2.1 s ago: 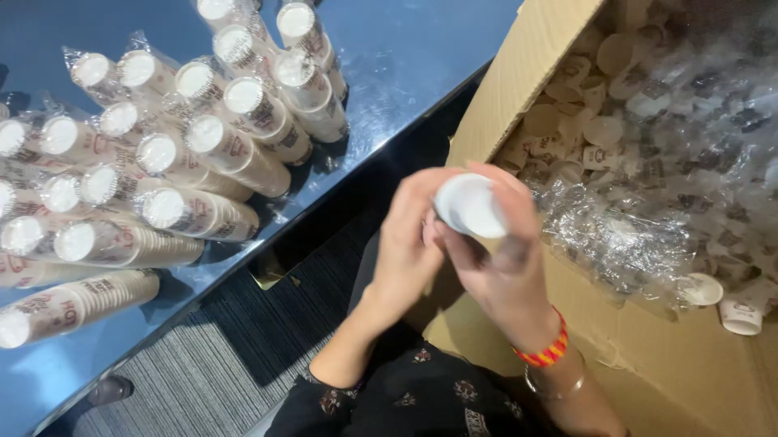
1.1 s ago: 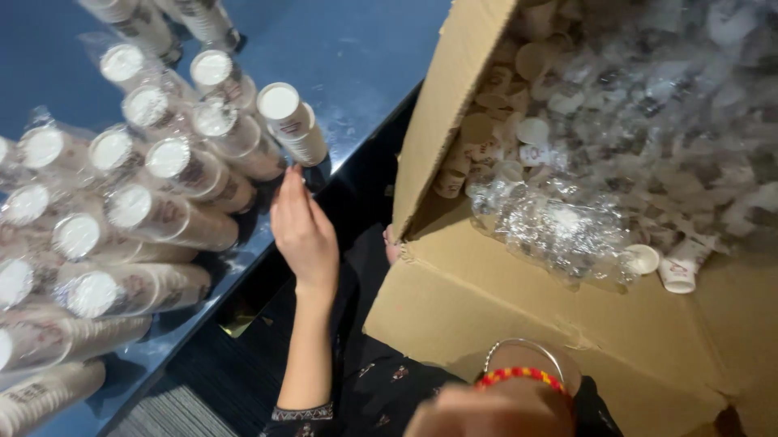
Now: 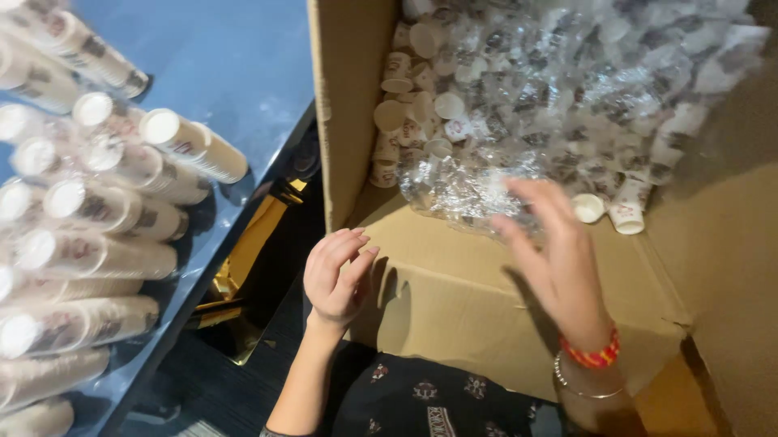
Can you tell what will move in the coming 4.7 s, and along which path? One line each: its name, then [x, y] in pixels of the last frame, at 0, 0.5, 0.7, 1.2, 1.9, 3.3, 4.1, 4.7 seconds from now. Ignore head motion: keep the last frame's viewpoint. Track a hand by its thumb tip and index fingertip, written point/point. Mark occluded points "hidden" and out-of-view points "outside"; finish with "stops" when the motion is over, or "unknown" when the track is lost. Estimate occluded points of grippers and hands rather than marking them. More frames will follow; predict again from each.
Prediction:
tall stack of white paper cups: [194, 146] [194, 146] [194, 146] [194, 146] [194, 146] [203, 166] [395, 327] [474, 338]
clear printed plastic sleeve: [468, 194] [465, 208] [452, 208] [357, 392] [222, 118] [198, 144] [389, 343] [462, 341]
left hand: [368, 254]/[373, 248] [257, 272]/[249, 260] [259, 271]/[253, 260] [292, 279]/[310, 261] [199, 210]/[199, 201] [202, 200]/[191, 180] [371, 302]/[371, 290] [438, 307]/[435, 288]
right hand: [497, 218]/[509, 185] [500, 199]/[528, 183] [502, 185]/[511, 186] [345, 342]/[334, 343] [203, 184]/[185, 162] [251, 175]/[240, 164] [425, 331]/[426, 334] [500, 364]/[507, 376]

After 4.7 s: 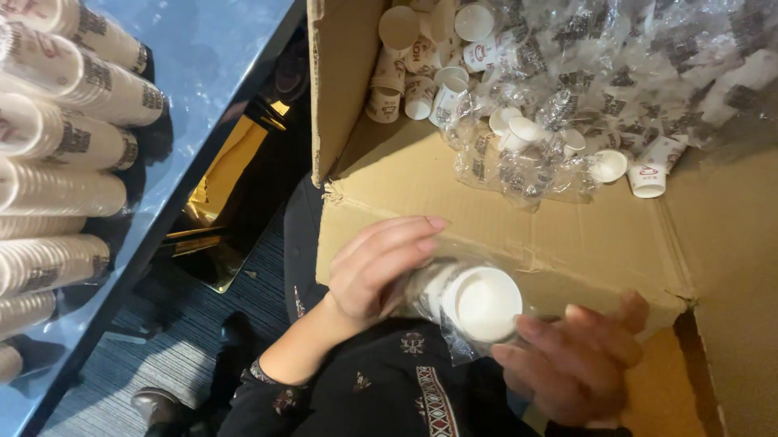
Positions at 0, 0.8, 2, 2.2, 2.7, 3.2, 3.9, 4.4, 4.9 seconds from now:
tall stack of white paper cups: [468, 301] [572, 232] [500, 245] [523, 255] [459, 200] [461, 174] [450, 174] [441, 180] [223, 198]
clear printed plastic sleeve: [452, 300] [570, 232] [510, 246] [532, 256] [462, 200] [468, 195] [455, 187] [440, 180] [253, 188]
left hand: [431, 263]/[430, 241] [428, 283]/[404, 181] [506, 247]/[504, 197] [521, 271]/[524, 198] [499, 215]/[473, 179] [458, 152]/[475, 160] [456, 156]/[467, 166] [472, 182]/[473, 174] [326, 180]/[273, 145]
right hand: [493, 330]/[500, 344] [663, 268]/[671, 232] [471, 257]/[483, 236] [490, 278]/[491, 250] [520, 218]/[485, 211] [470, 270]/[512, 289] [472, 250]/[537, 260] [464, 273]/[477, 247] [429, 249]/[465, 197]

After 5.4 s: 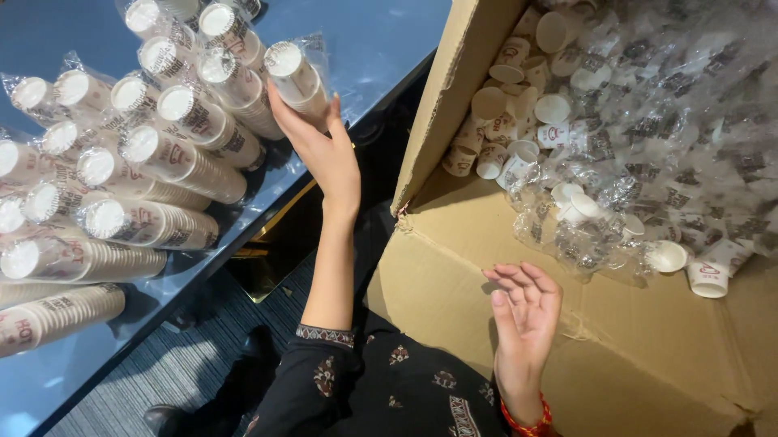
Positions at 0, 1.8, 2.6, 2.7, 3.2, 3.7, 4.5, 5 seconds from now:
tall stack of white paper cups: [298, 85] [317, 66] stops
bunch of clear plastic sleeves: [663, 146] [663, 146] [663, 146] [663, 146] [663, 146] [653, 142] [631, 161] [601, 171]
right hand: [496, 294]/[523, 265] [528, 296]/[555, 271] [570, 266]/[587, 227] [563, 257]/[581, 210] [756, 156]/outside [721, 181]/[742, 142] outside [694, 153]/[715, 135]

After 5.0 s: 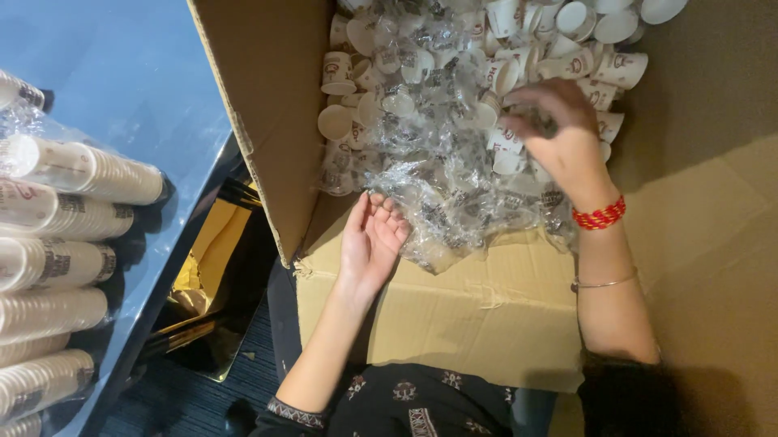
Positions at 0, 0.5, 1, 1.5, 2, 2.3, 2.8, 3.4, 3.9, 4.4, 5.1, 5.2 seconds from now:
white paper cup with red print: hidden hidden hidden [491, 127] [399, 201] [397, 200] [399, 209] [391, 219] [393, 209] [398, 218] [360, 232] [343, 243]
white paper cup with red print: hidden hidden hidden [509, 106] [446, 180] [431, 176] [406, 200] [394, 211] [399, 204] [402, 213] [363, 228] [346, 239]
short stack of white paper cups: hidden hidden hidden hidden [474, 131] [474, 131] [474, 131] [503, 109] [420, 188] [412, 204] [373, 221] [357, 232]
left hand: [364, 195]/[375, 202] [370, 198]/[382, 198] [370, 200]/[382, 199] [366, 199]/[377, 200] [407, 211]/[403, 189] [392, 206]/[405, 188] [387, 207]/[400, 190] [382, 216]/[390, 201] [402, 210]/[398, 196] [415, 222]/[410, 191] [383, 238]/[365, 196] [367, 248]/[342, 205]
right hand: [515, 112]/[525, 89] [522, 107]/[552, 83] [497, 122]/[504, 114] [543, 120]/[537, 96] [428, 204]/[424, 190] [452, 181]/[426, 136] [418, 223]/[401, 172] [510, 139]/[520, 122] [449, 198]/[438, 181] [435, 228]/[428, 208] [419, 309]/[425, 266] [419, 320]/[422, 260]

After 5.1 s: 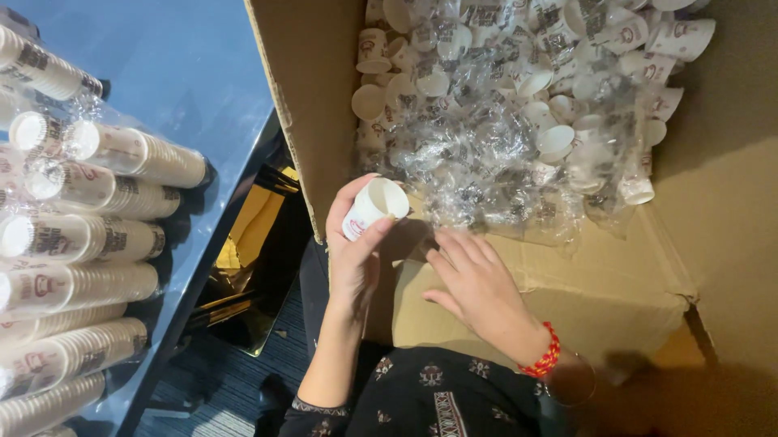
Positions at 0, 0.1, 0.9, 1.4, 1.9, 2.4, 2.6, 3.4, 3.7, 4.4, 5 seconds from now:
large cardboard box: [511, 180] [511, 180] [521, 186] [518, 186] [494, 191] [500, 177] [509, 177] [481, 181] stops
white paper cup with red print: [367, 216] [350, 226] [342, 242] [297, 245] [324, 300] [299, 307] [362, 253] [379, 220] [374, 231] stops
white paper cup with red print: [371, 212] [354, 223] [347, 239] [302, 242] [328, 297] [303, 300] [368, 249] [381, 214] [376, 225] stops
short stack of white paper cups: [378, 204] [362, 214] [356, 236] [313, 238] [339, 293] [314, 289] [385, 244] [388, 203] [382, 213] stops
left hand: [390, 223]/[373, 181] [373, 232]/[351, 189] [375, 246]/[360, 212] [339, 245]/[317, 209] [357, 308]/[346, 268] [335, 286]/[299, 260] [398, 260]/[369, 213] [370, 202]/[385, 193] [368, 213]/[386, 200] [368, 217]/[387, 195] [368, 215]/[379, 193]
right hand: [427, 295]/[434, 252] [427, 306]/[430, 246] [638, 301]/[668, 285] [660, 326]/[648, 337] [676, 339]/[657, 347] [624, 338]/[651, 329] [601, 326]/[622, 318] [651, 347]/[642, 336] [626, 347]/[652, 341] [545, 329]/[555, 308] [438, 278]/[439, 231]

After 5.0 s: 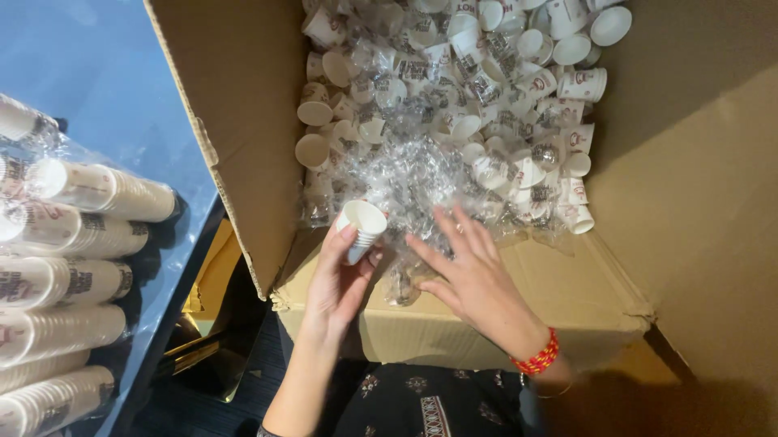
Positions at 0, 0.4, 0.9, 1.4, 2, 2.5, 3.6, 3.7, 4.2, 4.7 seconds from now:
white paper cup with red print: [356, 243] [379, 249] [352, 251] [334, 252] [346, 253] [341, 250] [339, 250] [340, 249] [329, 254] [340, 253]
white paper cup with red print: [357, 238] [383, 246] [352, 245] [332, 246] [345, 247] [340, 245] [339, 243] [340, 243] [328, 247] [340, 246]
short stack of white paper cups: [361, 227] [389, 237] [354, 234] [331, 235] [344, 236] [339, 233] [337, 232] [338, 232] [327, 236] [341, 235]
bunch of clear plastic sleeves: [419, 182] [417, 187] [482, 141] [421, 186] [566, 22] [551, 39] [544, 26] [526, 52] stops
left hand: [347, 226]/[356, 205] [389, 238]/[387, 214] [334, 222]/[351, 209] [305, 229]/[318, 212] [317, 226]/[341, 212] [312, 226]/[339, 212] [311, 224]/[336, 211] [312, 224]/[337, 211] [301, 229]/[327, 215] [314, 227]/[334, 210]
right hand: [420, 283]/[417, 236] [442, 279]/[439, 267] [508, 142]/[521, 97] [383, 211]/[367, 205] [545, 14]/outside [450, 81]/outside [474, 30]/outside [433, 28]/outside [384, 100]/[377, 61] [366, 97]/[365, 89]

